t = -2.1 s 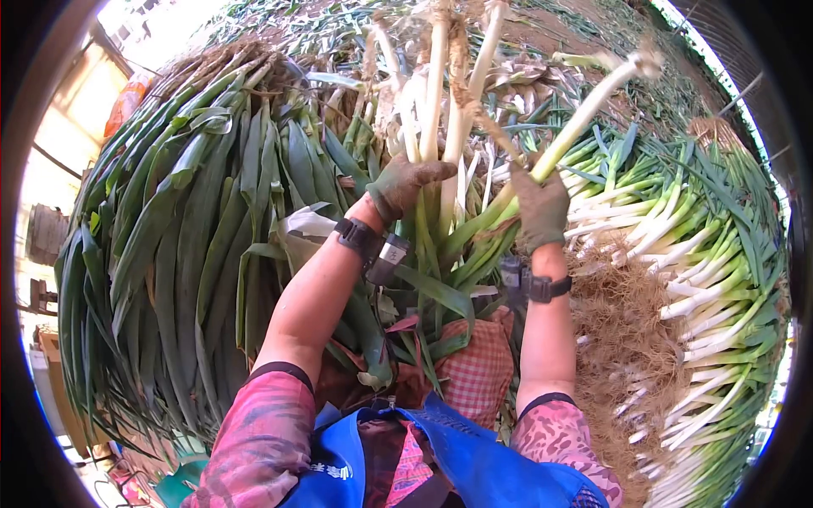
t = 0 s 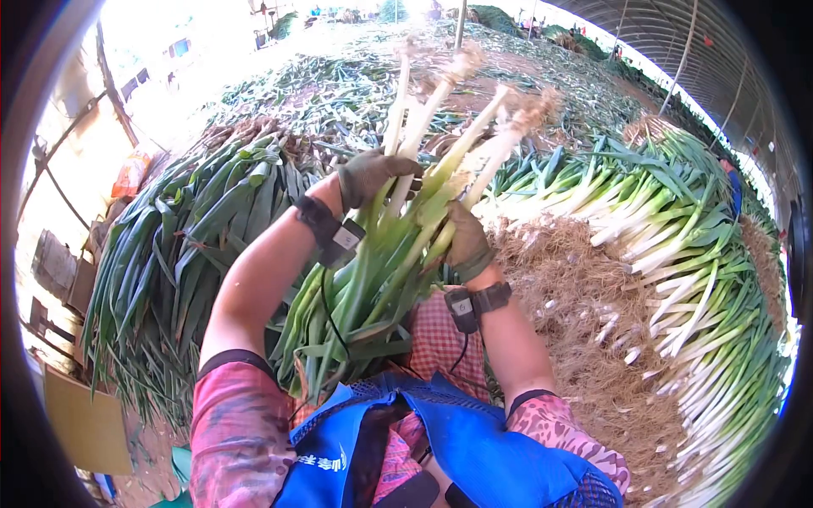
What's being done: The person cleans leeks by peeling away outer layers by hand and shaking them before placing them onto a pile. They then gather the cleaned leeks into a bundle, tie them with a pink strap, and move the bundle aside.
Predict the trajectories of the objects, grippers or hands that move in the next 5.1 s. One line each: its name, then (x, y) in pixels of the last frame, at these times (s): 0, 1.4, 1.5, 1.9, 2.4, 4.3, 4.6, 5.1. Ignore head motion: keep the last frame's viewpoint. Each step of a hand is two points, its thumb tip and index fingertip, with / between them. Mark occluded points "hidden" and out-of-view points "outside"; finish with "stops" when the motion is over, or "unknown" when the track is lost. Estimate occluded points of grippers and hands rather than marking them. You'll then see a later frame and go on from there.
bunch of leeks: (413, 218) (398, 228) (401, 229) (413, 228) (437, 222) (459, 240) (463, 253) (462, 248)
handful of leek peels: hidden hidden hidden hidden (523, 182) (610, 136) (513, 189) (602, 134)
left hand: (409, 176)/(417, 172) (401, 215)/(416, 206) (397, 214)/(411, 206) (427, 176)/(444, 185) (457, 196)/(477, 209) (497, 239)/(498, 218) (497, 250)/(486, 221) (488, 247)/(473, 219)
right hand: (455, 196)/(436, 190) (433, 209)/(429, 208) (453, 200)/(441, 198) (469, 178)/(455, 176) (503, 184)/(523, 161) (594, 156)/(589, 140) (512, 185)/(502, 175) (576, 156)/(571, 136)

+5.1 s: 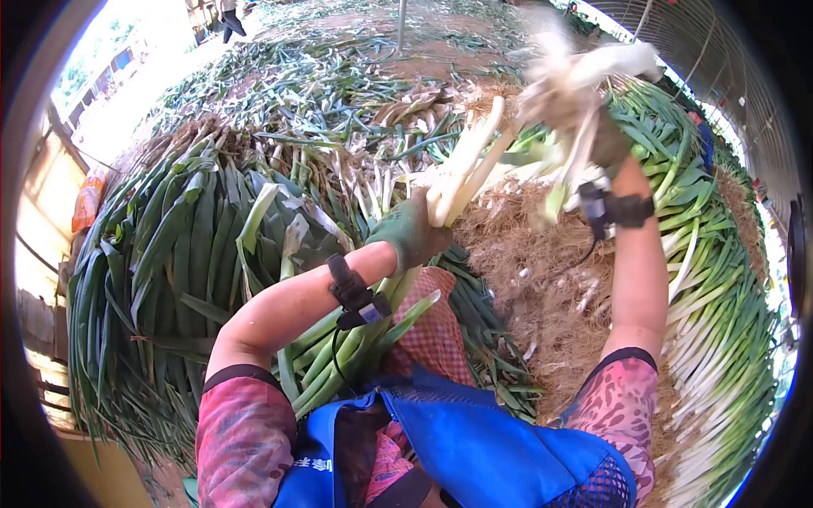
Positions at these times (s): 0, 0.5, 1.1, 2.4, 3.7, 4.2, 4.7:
bunch of leeks: (419, 241) (421, 237) (416, 239) (410, 214) (415, 236) (389, 209) outside
handful of leek peels: (574, 95) (533, 104) (588, 92) (531, 93) (583, 69) (688, 105) hidden
left hand: (450, 237)/(429, 205) (444, 236)/(427, 207) (447, 239)/(426, 208) (427, 224)/(437, 223) (445, 242)/(442, 208) (404, 205)/(400, 164) unknown
right hand: (545, 121)/(536, 98) (531, 103)/(537, 108) (584, 95)/(592, 97) (510, 80)/(523, 83) (547, 61)/(544, 61) (582, 104)/(584, 99) (551, 171)/(554, 162)

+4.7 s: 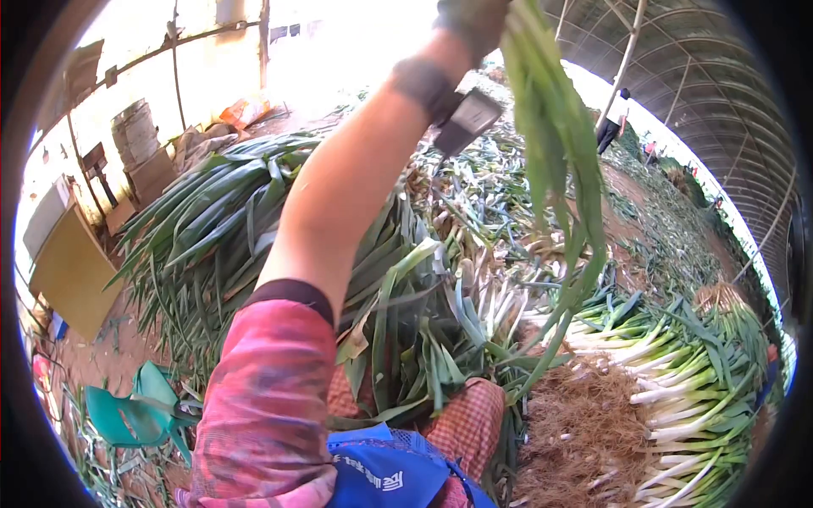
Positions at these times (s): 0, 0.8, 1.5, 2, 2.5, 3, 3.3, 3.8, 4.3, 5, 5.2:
bunch of leeks: (533, 51) (495, 252) (526, 253) (519, 248) (644, 267) (705, 398) (702, 401) (637, 339) hidden hidden hidden
bunch of leeks: hidden hidden hidden hidden hidden (507, 316) (507, 316) (507, 316) (490, 315) (499, 282) (501, 282)
left hand: outside (500, 235)/(506, 231) (545, 256)/(546, 233) (543, 273)/(555, 258) (627, 308)/(632, 248) (532, 315)/(531, 307) (513, 323)/(512, 320) (492, 305)/(486, 303) (497, 317)/(485, 314) (491, 251)/(494, 258) (478, 207)/(481, 209)
right hand: (643, 365)/(648, 358) (550, 169)/(529, 163) (560, 178)/(546, 181) (578, 250)/(574, 198) (732, 268)/(732, 262) (682, 404)/(688, 408) (677, 398)/(673, 410) (517, 337)/(519, 333) (487, 327)/(483, 326) (507, 287)/(503, 281) (517, 283)/(513, 279)

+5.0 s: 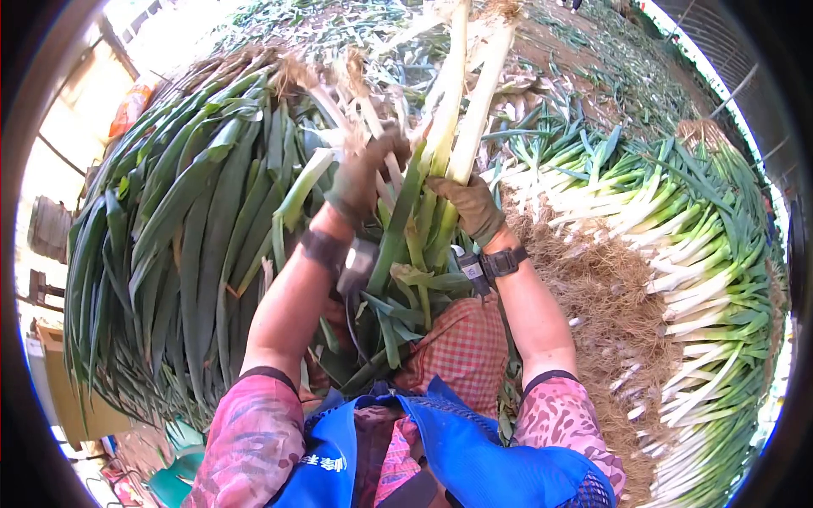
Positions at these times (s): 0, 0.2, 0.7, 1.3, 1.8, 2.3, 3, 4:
bunch of leeks: (426, 178) (424, 182) (411, 208) (417, 219) (440, 224) (434, 194) (458, 202) (522, 242)
left hand: (391, 141)/(403, 147) (330, 90)/(345, 88) (361, 135)/(380, 108) (391, 169)/(392, 160) (431, 214)/(432, 196) (439, 146)/(443, 129) (506, 214)/(506, 178) (519, 253)/(519, 203)
right hand: (439, 182)/(432, 172) (453, 172)/(446, 165) (478, 181)/(467, 166) (417, 216)/(424, 191) (449, 199)/(454, 184) (439, 200)/(442, 190) (537, 41)/(529, 44) (636, 126)/(625, 107)

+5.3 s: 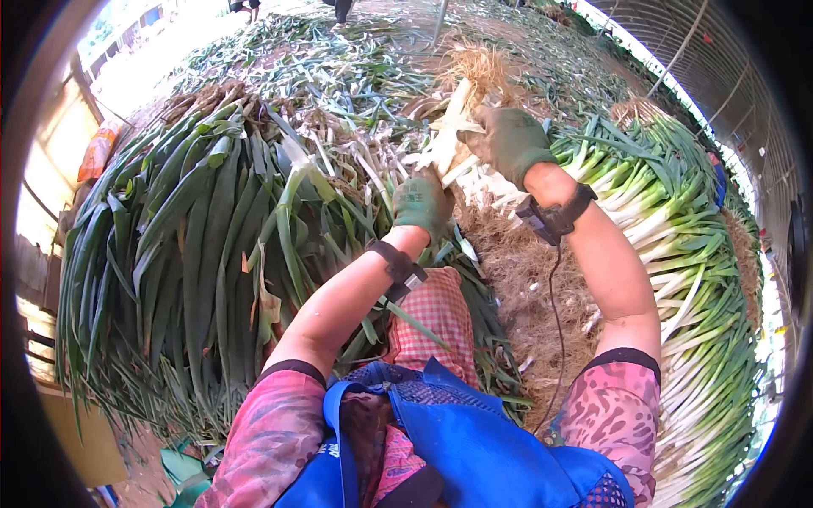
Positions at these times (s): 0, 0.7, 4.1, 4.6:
bunch of leeks: (438, 171) (434, 177) hidden (691, 263)
right hand: (464, 131)/(481, 114) (520, 98)/(507, 83) unknown

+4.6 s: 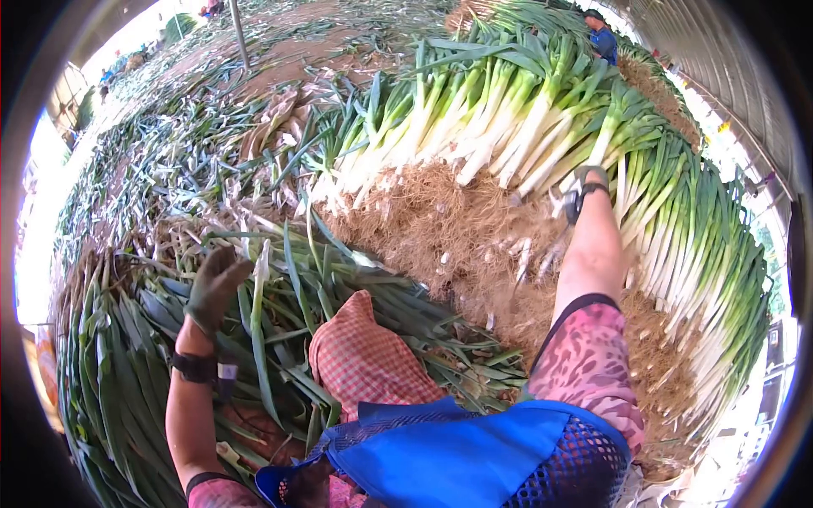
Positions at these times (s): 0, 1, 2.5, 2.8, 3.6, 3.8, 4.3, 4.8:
bunch of leeks: hidden (243, 243) (250, 246) (249, 251) (230, 249) (214, 279) (202, 322) (195, 312)
left hand: (243, 262)/(242, 260) (230, 264)/(223, 266) (243, 252)/(246, 256) (245, 262)/(250, 265) (254, 286)/(246, 271) (240, 306)/(234, 291) (179, 309)/(177, 298) (190, 289)/(185, 271)
right hand: (573, 143)/(580, 147) (269, 273)/(268, 270) (318, 234)/(319, 233) (272, 255)/(281, 250) (234, 245)/(228, 242) (212, 277)/(211, 269) (212, 270)/(211, 269) (160, 257)/(161, 270)

